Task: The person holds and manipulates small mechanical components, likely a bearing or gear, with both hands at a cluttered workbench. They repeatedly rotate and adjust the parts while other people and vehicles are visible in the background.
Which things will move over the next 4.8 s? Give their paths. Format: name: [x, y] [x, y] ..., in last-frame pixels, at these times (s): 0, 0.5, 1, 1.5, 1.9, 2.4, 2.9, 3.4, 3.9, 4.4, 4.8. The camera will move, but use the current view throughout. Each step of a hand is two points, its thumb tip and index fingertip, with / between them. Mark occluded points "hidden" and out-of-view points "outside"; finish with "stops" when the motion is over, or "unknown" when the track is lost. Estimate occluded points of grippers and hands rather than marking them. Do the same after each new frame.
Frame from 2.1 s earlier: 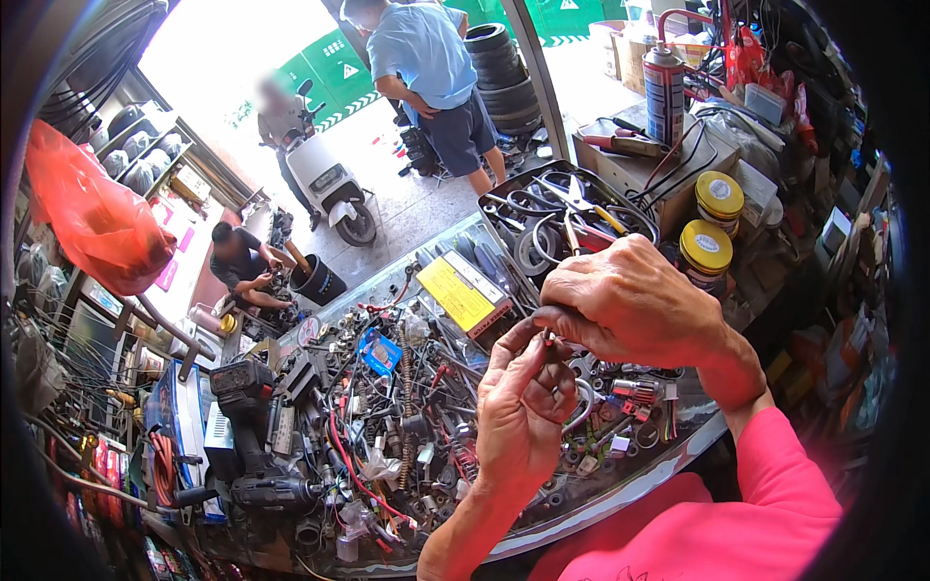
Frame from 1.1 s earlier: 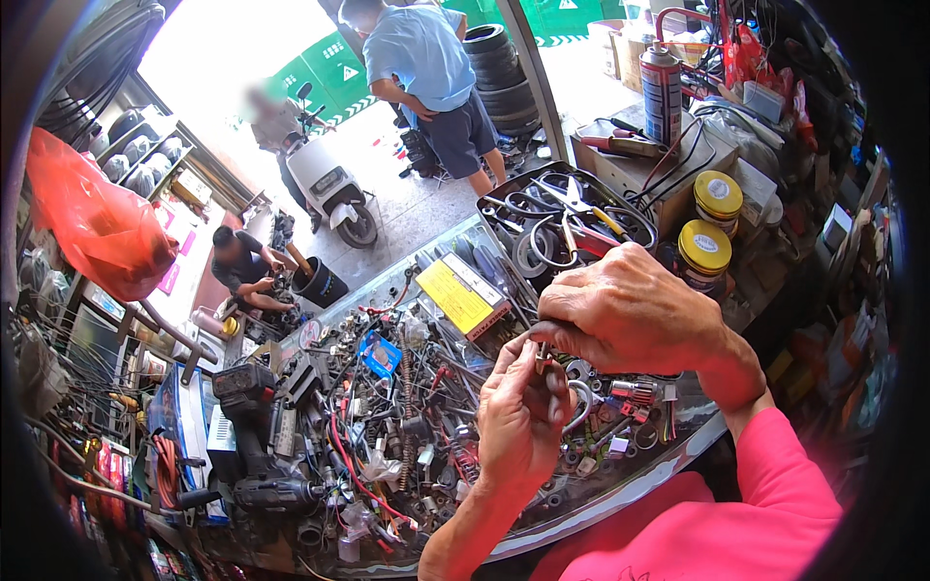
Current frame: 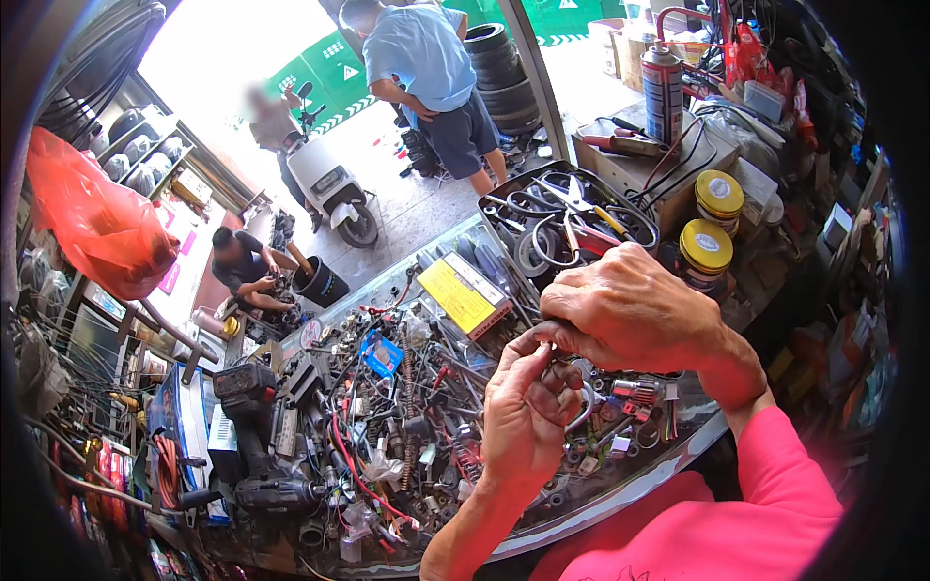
small metal threaded fitting: [554, 349] [548, 353] [548, 341] [544, 349] [542, 350] [539, 351] [551, 360] [566, 375] [564, 379] [562, 385] [561, 388]
left hand: [527, 345]/[540, 330] [522, 345]/[547, 340] [514, 340]/[530, 327] [512, 343]/[537, 336] [512, 345]/[536, 330] [513, 346]/[540, 339] [536, 366]/[540, 359] [563, 389]/[529, 354] [564, 402]/[553, 381] [559, 401]/[543, 384] [554, 401]/[541, 385]
right hand: [549, 335]/[572, 316] [547, 337]/[576, 317] [548, 328]/[575, 309] [545, 332]/[573, 312] [546, 333]/[573, 313] [540, 340]/[567, 318] [558, 360]/[570, 354] [580, 370]/[587, 354] [579, 375]/[588, 362] [580, 382]/[586, 363] [580, 396]/[585, 374]

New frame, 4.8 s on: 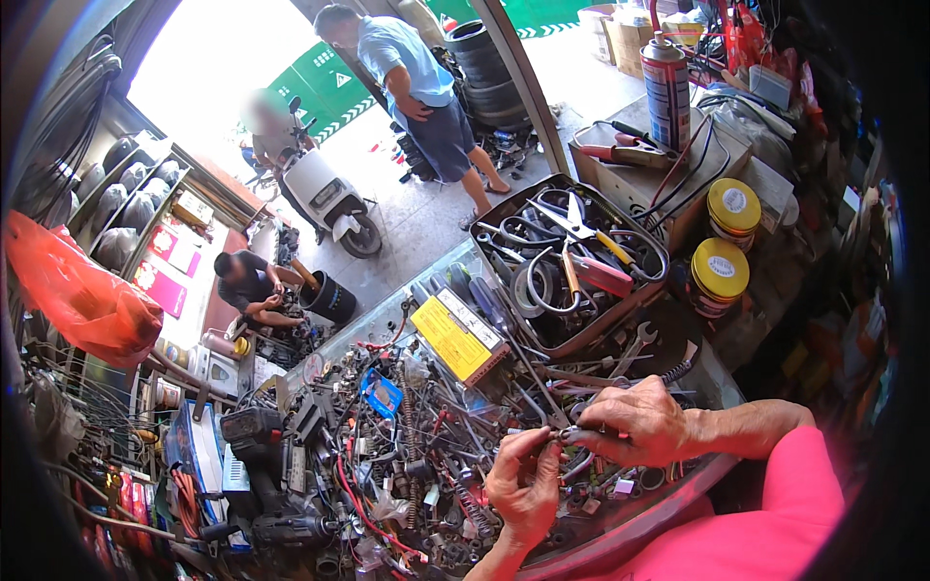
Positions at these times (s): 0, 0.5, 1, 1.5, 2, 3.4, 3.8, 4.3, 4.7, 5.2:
small metal threaded fitting: [561, 434] [568, 433] [573, 432] [574, 431] [577, 433] [579, 432] [587, 434] [577, 433] stops
left hand: [555, 445]/[541, 431] [571, 446]/[553, 425] [578, 447]/[568, 434] [573, 446]/[567, 434] [576, 447]/[569, 437] [576, 451]/[570, 436] [586, 452]/[575, 437] [581, 447]/[570, 436] stops

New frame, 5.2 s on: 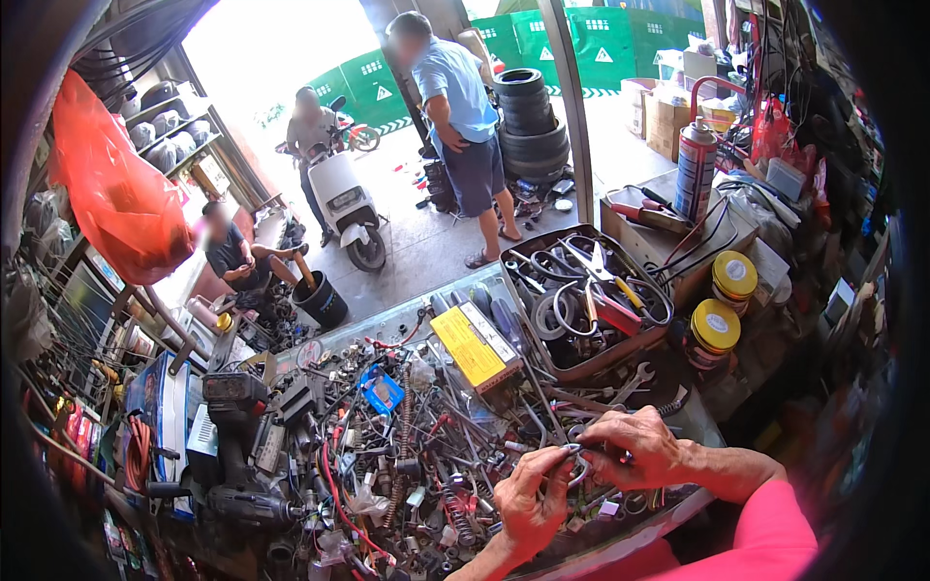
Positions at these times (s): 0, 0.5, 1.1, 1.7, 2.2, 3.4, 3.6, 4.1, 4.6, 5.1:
left hand: [570, 465]/[562, 451] [567, 464]/[560, 451] [567, 464]/[562, 451] [567, 464]/[562, 449] [569, 462]/[545, 434] [563, 455]/[545, 434] [560, 461]/[556, 455] [566, 466]/[558, 443] [557, 460]/[558, 453] [552, 463]/[541, 434]

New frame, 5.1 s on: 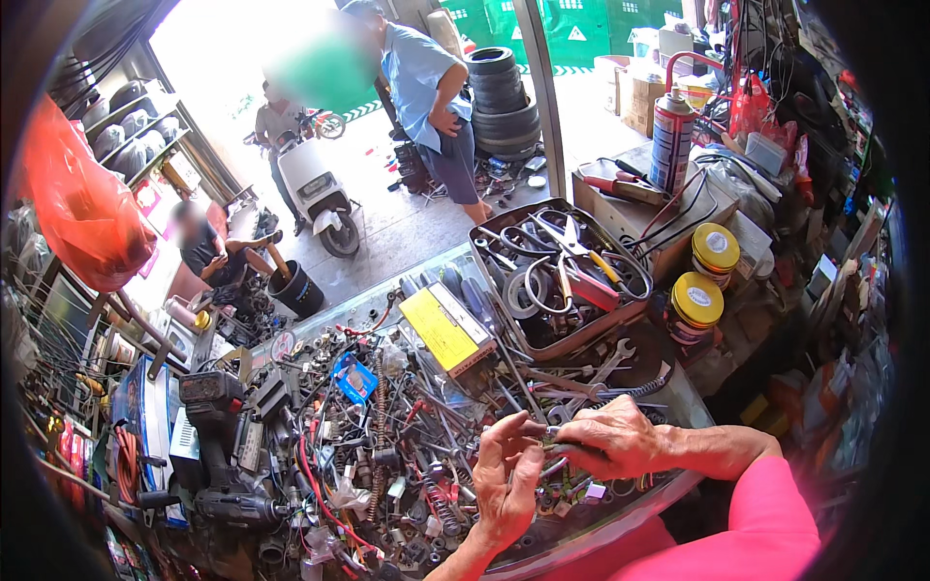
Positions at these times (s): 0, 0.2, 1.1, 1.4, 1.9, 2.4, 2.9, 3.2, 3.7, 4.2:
left hand: [534, 447]/[521, 417] [540, 448]/[524, 420] [537, 445]/[519, 416] [538, 442]/[527, 420] [546, 443]/[528, 418] [538, 444]/[526, 418] [542, 445]/[541, 422] [558, 446]/[544, 416] [559, 447]/[547, 418] [562, 445]/[551, 420]
right hand: [564, 456]/[559, 436] [564, 453]/[560, 434] [568, 441]/[567, 424] [568, 444]/[568, 428] [568, 443]/[569, 421] [570, 442]/[571, 421] [572, 442]/[573, 423] [572, 434]/[572, 422] [575, 431]/[572, 421] [572, 438]/[571, 420]

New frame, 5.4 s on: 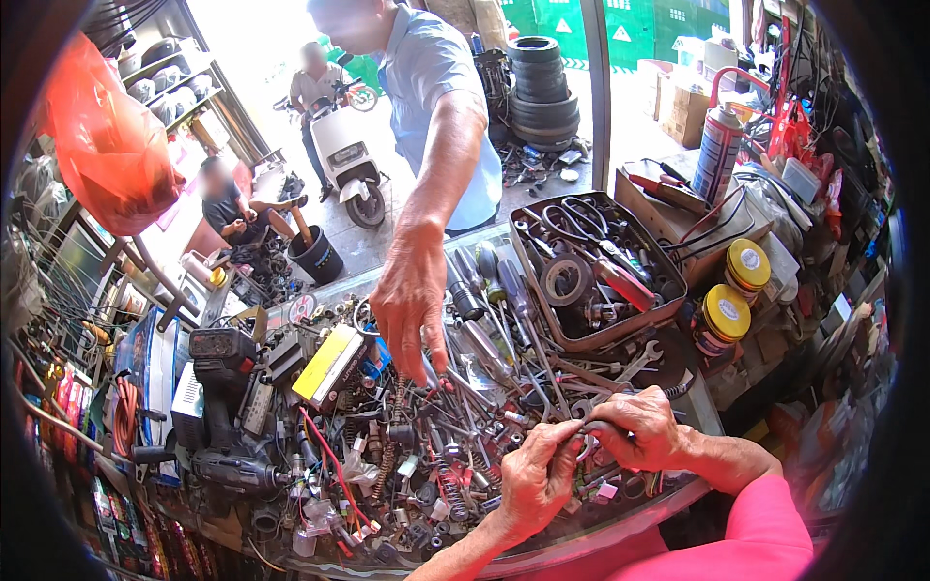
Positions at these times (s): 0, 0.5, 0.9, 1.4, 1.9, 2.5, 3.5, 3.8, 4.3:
left hand: [585, 444]/[577, 421] [582, 443]/[578, 423] [578, 443]/[572, 427] [579, 443]/[573, 426] [582, 441]/[574, 423] [580, 442]/[573, 423] [564, 432]/[567, 418] [577, 434]/[572, 418] [574, 433]/[566, 416]

